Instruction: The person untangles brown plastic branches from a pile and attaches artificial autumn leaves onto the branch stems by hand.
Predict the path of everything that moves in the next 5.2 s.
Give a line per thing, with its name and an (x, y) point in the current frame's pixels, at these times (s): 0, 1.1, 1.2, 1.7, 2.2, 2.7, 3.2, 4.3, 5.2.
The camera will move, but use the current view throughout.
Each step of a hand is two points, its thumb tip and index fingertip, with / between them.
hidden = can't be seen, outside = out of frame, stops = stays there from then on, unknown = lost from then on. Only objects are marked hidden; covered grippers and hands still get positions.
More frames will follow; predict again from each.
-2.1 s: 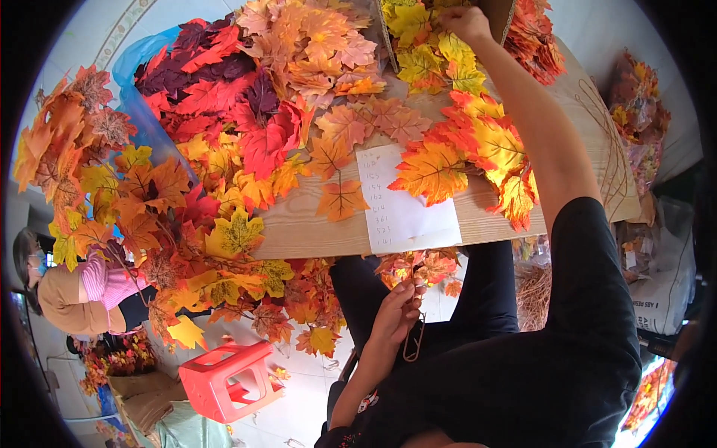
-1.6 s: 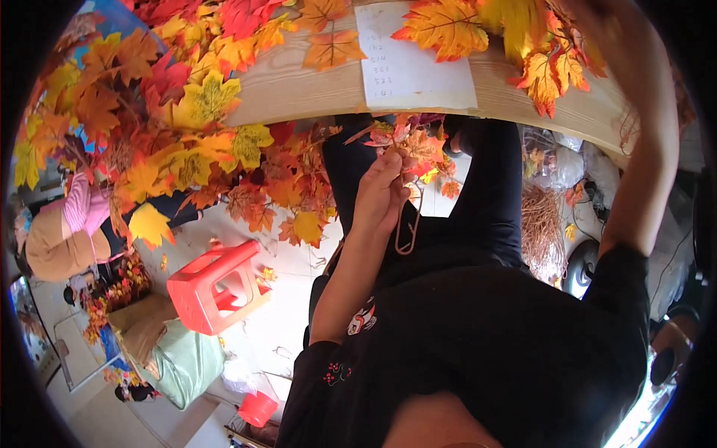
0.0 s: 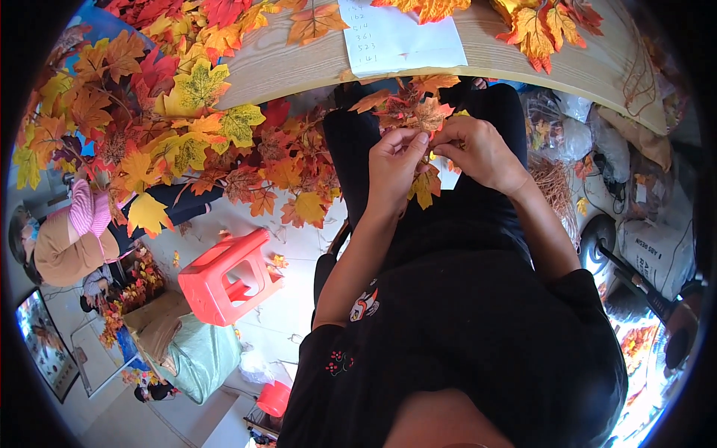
brown plastic branch with autumn leaves: (417, 119) (420, 120) (427, 118) (424, 126) (428, 133) (424, 125) (420, 116) (417, 117) (428, 117)
yellow-green speckled leaf sprig: (423, 184) (434, 189) (438, 187) (434, 141) (427, 98) (427, 87) (447, 83) (441, 81) (468, 67)
large yellow red-tipped leaf sprig: outside outside outside outside outside (516, 109) (439, 127) (438, 196) (428, 177)
left hand: (424, 135)/(427, 134) (428, 145)/(431, 139) (432, 146)/(434, 135) (421, 150)/(428, 147) (415, 140)/(418, 139) (414, 128)/(419, 125) (413, 131)/(422, 127) (418, 137)/(428, 134) (424, 172)/(424, 157)
right hand: (441, 148)/(441, 144) (435, 146)/(433, 149) (439, 144)/(436, 147) (451, 123)/(448, 114) outside (589, 85)/(585, 71) (448, 152)/(449, 146) (433, 152)/(428, 149) (441, 126)/(434, 123)

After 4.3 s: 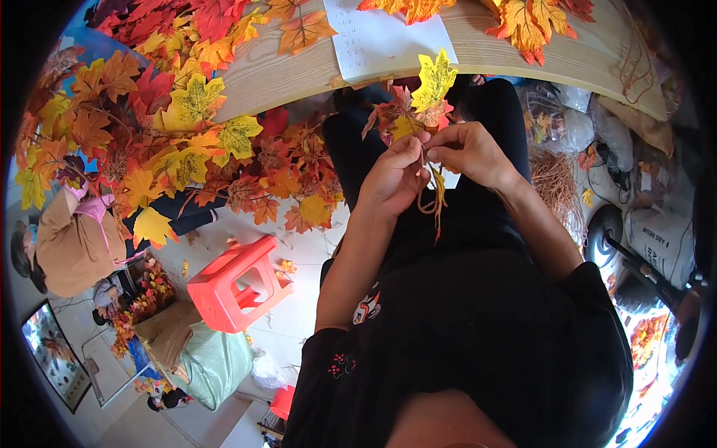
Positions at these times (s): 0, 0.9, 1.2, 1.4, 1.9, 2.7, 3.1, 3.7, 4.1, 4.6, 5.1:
brown plastic branch with autumn leaves: (412, 119) (423, 118) (420, 114) (413, 127) (428, 131) (413, 124) (402, 114) (406, 120) (409, 119) (419, 118) (408, 133)
yellow-green speckled leaf sprig: (434, 81) (460, 64) (457, 67) (427, 82) (406, 102) (386, 89) (432, 101) (432, 105) (438, 108) (455, 87) (437, 91)
large yellow red-tipped leaf sprig: (438, 196) (427, 178) (430, 173) (420, 170) (425, 151) (432, 124) (354, 148) (353, 145) (356, 136) (385, 120) (377, 131)
reddish-brown leaf sprig: outside outside outside outside outside outside (421, 167) (445, 169) (448, 174) (420, 144) hidden
left hand: (414, 138)/(424, 135) (422, 173)/(422, 158) (403, 167)/(412, 159) (391, 149)/(408, 156) (400, 145)/(413, 146) (387, 141)/(398, 138) (411, 133)/(413, 134) (421, 139)/(418, 138) (425, 145)/(423, 142) (408, 146)/(406, 139) (413, 149)/(420, 140)
right hand: (429, 153)/(425, 150) (436, 126)/(430, 123) (432, 130)/(428, 128) (427, 135)/(426, 130) outside outside (439, 152)/(438, 144) (434, 153)/(434, 148) (433, 151)/(431, 150) (439, 124)/(441, 120) (429, 120)/(433, 117)

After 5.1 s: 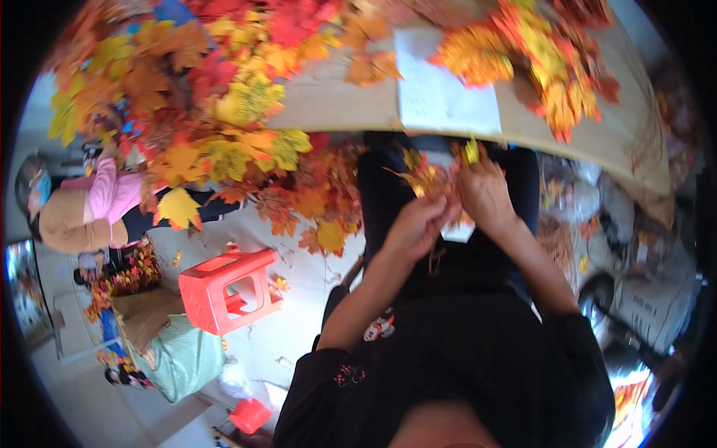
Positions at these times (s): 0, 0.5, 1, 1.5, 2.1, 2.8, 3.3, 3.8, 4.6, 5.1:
brown plastic branch with autumn leaves: (439, 185) (441, 190) (437, 192) (426, 192) (447, 178) (450, 173) (451, 176) (455, 177) (438, 179) (437, 181)
yellow-green speckled leaf sprig: (472, 152) (468, 190) (462, 191) (460, 191) (480, 175) (484, 180) (485, 181) (486, 186) (472, 198) (466, 209)
large yellow red-tipped leaf sprig: (412, 177) (406, 185) (403, 183) (390, 171) (404, 170) (423, 170) (425, 172) (422, 177) hidden hidden
dark purple leaf sprig: hidden outside outside (362, 82) (454, 220) (451, 222) (448, 221) (452, 223) (457, 189) (458, 170)
left hand: (441, 200)/(448, 193) (436, 193)/(444, 187) (431, 192)/(439, 192) (408, 186)/(416, 183) (436, 183)/(443, 184) (435, 185)/(441, 185) (440, 189)/(445, 186) (442, 196)/(446, 191) (424, 192)/(429, 194) (423, 194)/(430, 194)
right hand: (460, 177)/(464, 175) outside outside (351, 9)/(357, 16) (456, 202)/(455, 198) (456, 204)/(455, 201) (457, 204)/(454, 202) (451, 204)/(446, 204) (468, 124)/(470, 121) (383, 40)/(384, 37)

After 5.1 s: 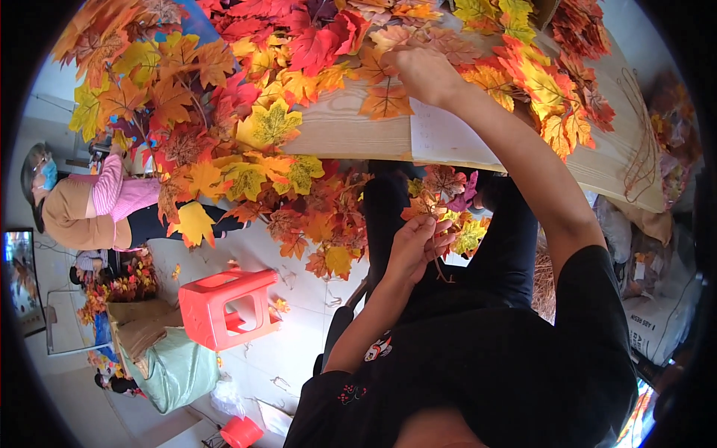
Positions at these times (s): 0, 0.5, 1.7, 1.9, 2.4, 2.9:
brown plastic branch with autumn leaves: (443, 207) (428, 221) (446, 202) (447, 202) (449, 200) (449, 216)
yellow-green speckled leaf sprig: (469, 233) (443, 224) hidden hidden hidden (477, 237)
dark purple leaf sprig: (463, 196) hidden (485, 182) (487, 181) (492, 182) hidden
orange maple leaf sprig: (381, 87) (399, 182) (443, 249) (444, 250) (444, 247) (435, 197)
left hand: (429, 219)/(436, 219) (403, 210)/(406, 208) (438, 208)/(443, 208) (440, 210)/(445, 209) (445, 218)/(451, 217) (428, 225)/(441, 224)
right hand: (397, 72)/(398, 69) (432, 163)/(434, 155) (453, 230)/(455, 218) (453, 229)/(456, 216) (455, 227)/(460, 216) (486, 179)/(484, 173)

